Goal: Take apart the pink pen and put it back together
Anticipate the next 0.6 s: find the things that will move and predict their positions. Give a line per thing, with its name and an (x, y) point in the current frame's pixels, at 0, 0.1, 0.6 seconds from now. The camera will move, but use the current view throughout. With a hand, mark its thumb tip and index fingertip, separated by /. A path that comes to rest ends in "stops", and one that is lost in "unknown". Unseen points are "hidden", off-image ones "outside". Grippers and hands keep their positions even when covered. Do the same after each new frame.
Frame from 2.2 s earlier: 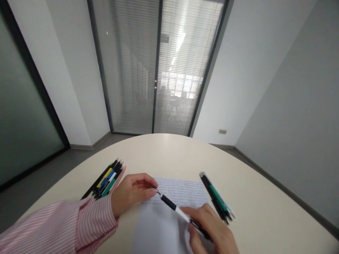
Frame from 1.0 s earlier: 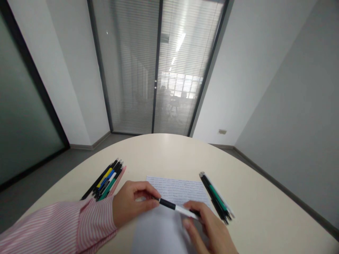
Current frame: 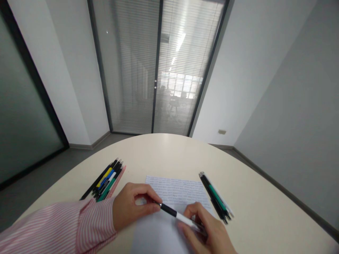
right hand: (180, 224)/(185, 222) (183, 219)/(185, 226) (187, 213)/(188, 233)

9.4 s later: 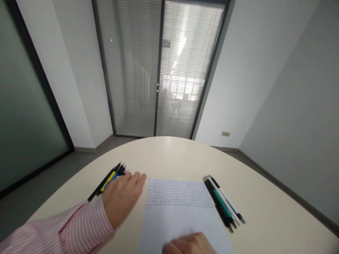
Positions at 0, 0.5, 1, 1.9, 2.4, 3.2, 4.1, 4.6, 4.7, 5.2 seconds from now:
pink pen barrel: hidden hidden (162, 202) (177, 198) (177, 196) (175, 200) (177, 199) stops
pink pen tip cone: hidden hidden (138, 180) (156, 196) (155, 194) (151, 197) (152, 194) stops
left hand: (140, 183)/(142, 184) (129, 175)/(130, 177) (153, 188)/(150, 190) (157, 200)/(157, 198) (155, 195)/(154, 196) (150, 195)/(148, 206) (153, 195)/(155, 191) (153, 195)/(154, 196) (153, 193)/(152, 200) (154, 194)/(153, 199)

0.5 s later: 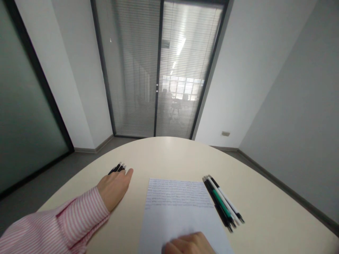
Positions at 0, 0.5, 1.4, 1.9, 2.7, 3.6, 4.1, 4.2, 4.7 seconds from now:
pink pen barrel: hidden (161, 202) (176, 198) (176, 196) (174, 199) (176, 199) stops
pink pen tip cone: hidden (137, 180) (155, 196) (154, 193) (150, 197) (152, 194) stops
left hand: (128, 176)/(129, 177) (152, 188)/(149, 190) (156, 200)/(156, 198) (154, 195)/(153, 196) (150, 195)/(148, 206) (152, 195)/(154, 191) (152, 195)/(153, 196) (153, 193)/(151, 200) (153, 194)/(152, 199)

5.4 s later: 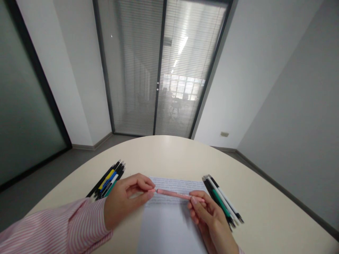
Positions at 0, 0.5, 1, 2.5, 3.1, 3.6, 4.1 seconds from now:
pink pen tip cone: (153, 190) hidden hidden (152, 210) stops
small metal pen spring: hidden hidden (160, 187) (155, 193) (156, 209) (159, 211) (160, 215)
left hand: (152, 192)/(149, 194) (150, 194)/(145, 198) (148, 187)/(148, 190) (150, 193)/(143, 195) (150, 210)/(152, 215) (158, 223)/(159, 220) (155, 196)/(154, 194)

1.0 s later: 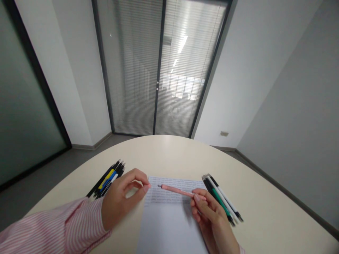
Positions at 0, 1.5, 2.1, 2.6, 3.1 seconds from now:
small metal pen spring: (160, 186) (155, 192) (156, 208) (159, 211) (161, 214)
left hand: (148, 186)/(148, 189) (151, 192)/(143, 194) (151, 209)/(152, 214) (159, 222)/(159, 220) (155, 195)/(155, 193)

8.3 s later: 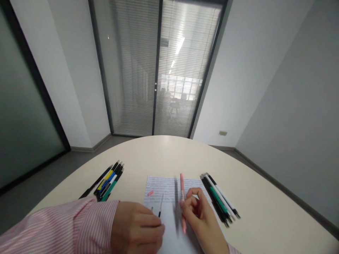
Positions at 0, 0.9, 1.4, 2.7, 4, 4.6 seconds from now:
pink pen barrel: (183, 202) (177, 203) (175, 205) (178, 201) (175, 204) (178, 201)
small metal pen spring: (152, 210) (152, 210) (152, 210) (152, 210) (157, 183) (161, 178)
thin ink refill: hidden (146, 171) (144, 171) (162, 178) hidden hidden
right hand: (181, 198)/(186, 200) (178, 211)/(175, 207) (179, 213)/(173, 209) (181, 207)/(177, 204) (179, 212)/(174, 210) (180, 207)/(176, 204)

